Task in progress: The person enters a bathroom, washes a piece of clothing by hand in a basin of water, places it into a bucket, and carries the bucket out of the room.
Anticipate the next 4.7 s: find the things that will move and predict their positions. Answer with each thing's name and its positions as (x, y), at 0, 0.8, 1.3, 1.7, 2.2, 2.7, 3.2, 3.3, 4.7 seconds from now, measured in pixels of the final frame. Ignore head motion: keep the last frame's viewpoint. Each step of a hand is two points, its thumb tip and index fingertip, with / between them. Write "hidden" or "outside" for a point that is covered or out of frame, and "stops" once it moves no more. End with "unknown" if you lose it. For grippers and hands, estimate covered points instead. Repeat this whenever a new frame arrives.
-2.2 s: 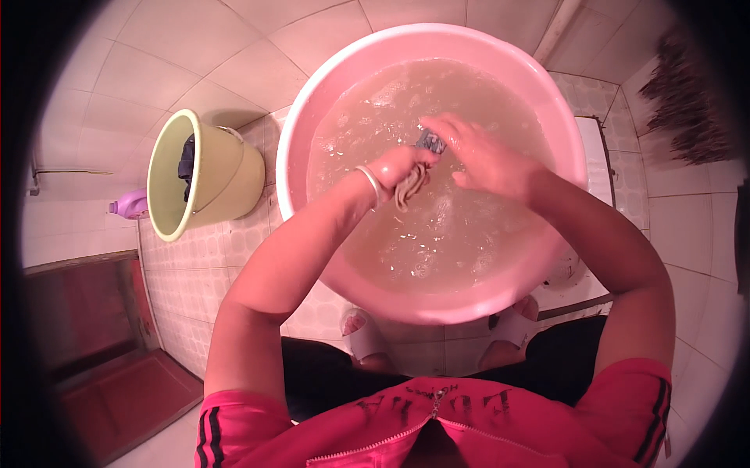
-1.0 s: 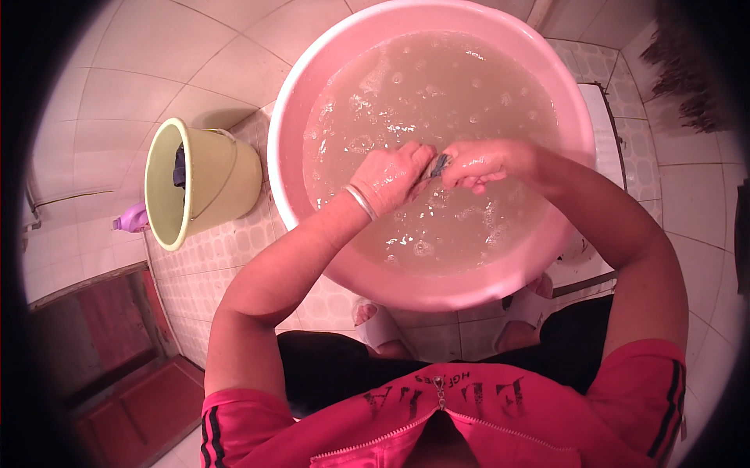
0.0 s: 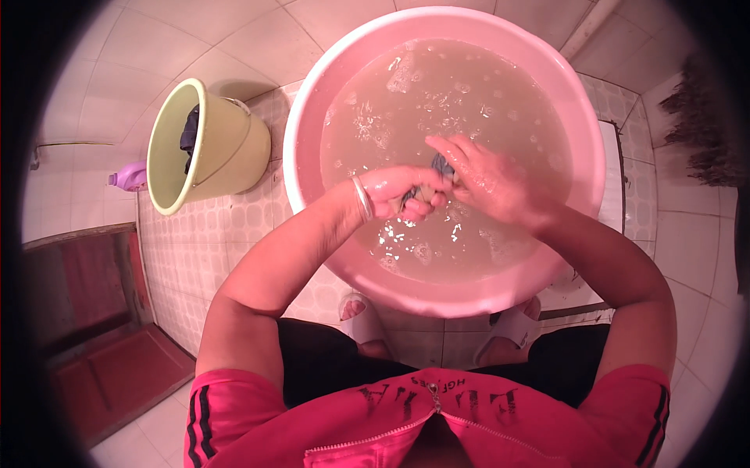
small gray and tan garment: (432, 179) (439, 168) (422, 195) (441, 179) (442, 163) (198, 111) (174, 174) (174, 174) (175, 181)
light green plastic laundry bucket: (205, 147) (205, 147) (205, 147) (205, 147) (205, 147) (205, 147) (205, 147) (205, 147) (221, 148)
left hand: (448, 188)/(449, 193) (430, 172)/(436, 153) (425, 203)/(426, 201) (424, 177)/(427, 161) (440, 150)/(439, 142) (220, 110)/(210, 125) (363, 149)/(357, 127) (399, 157)/(392, 138) outside
right hand: (464, 186)/(442, 149) (431, 187)/(453, 189) (438, 194)/(419, 159) (439, 198)/(446, 201) (416, 180)/(441, 190) (493, 161)/(489, 145) (481, 93)/(472, 78) (481, 128)/(475, 114) (260, 174)/(258, 175)

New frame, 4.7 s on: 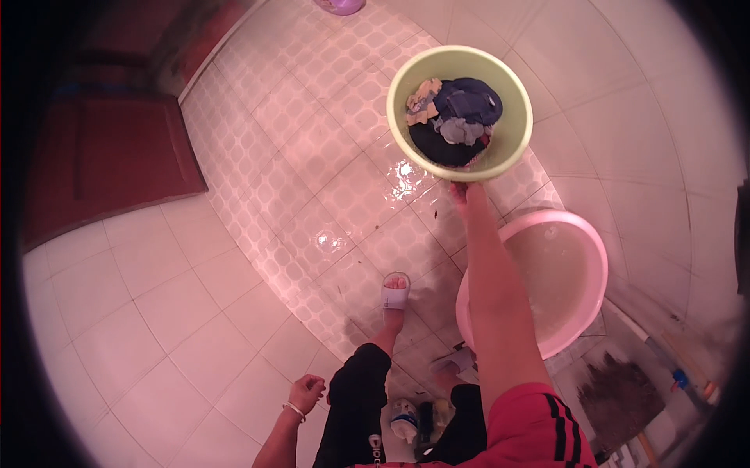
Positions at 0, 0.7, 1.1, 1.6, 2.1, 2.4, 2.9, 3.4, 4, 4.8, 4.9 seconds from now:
small gray and tan garment: (422, 102) (413, 69) (387, 87) outside outside (116, 19) hidden hidden hidden hidden hidden
light green plastic laundry bucket: (459, 113) (463, 114) (472, 130) (448, 61) outside (151, 12) (122, 22) (131, 21) (143, 3) outside outside
left hand: (322, 380)/(323, 381) (268, 342)/(274, 340) unknown
right hand: (465, 175)/(462, 172) (514, 130)/(516, 140) (520, 99)/(528, 116) (472, 28)/(467, 44) outside (154, 4)/(157, 3) unknown

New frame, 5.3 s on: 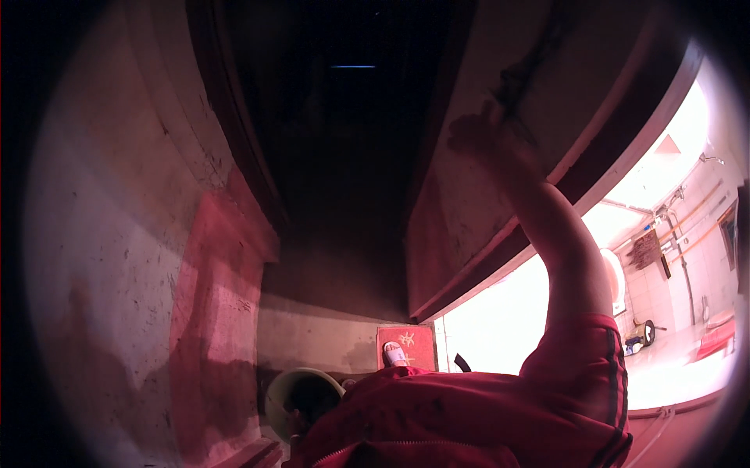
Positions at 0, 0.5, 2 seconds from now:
light green plastic laundry bucket: (305, 404) (301, 415) outside
left hand: (289, 393)/(285, 388) (280, 408)/(275, 401) outside
right hand: (443, 110)/(444, 110) (381, 216)/(381, 208) outside

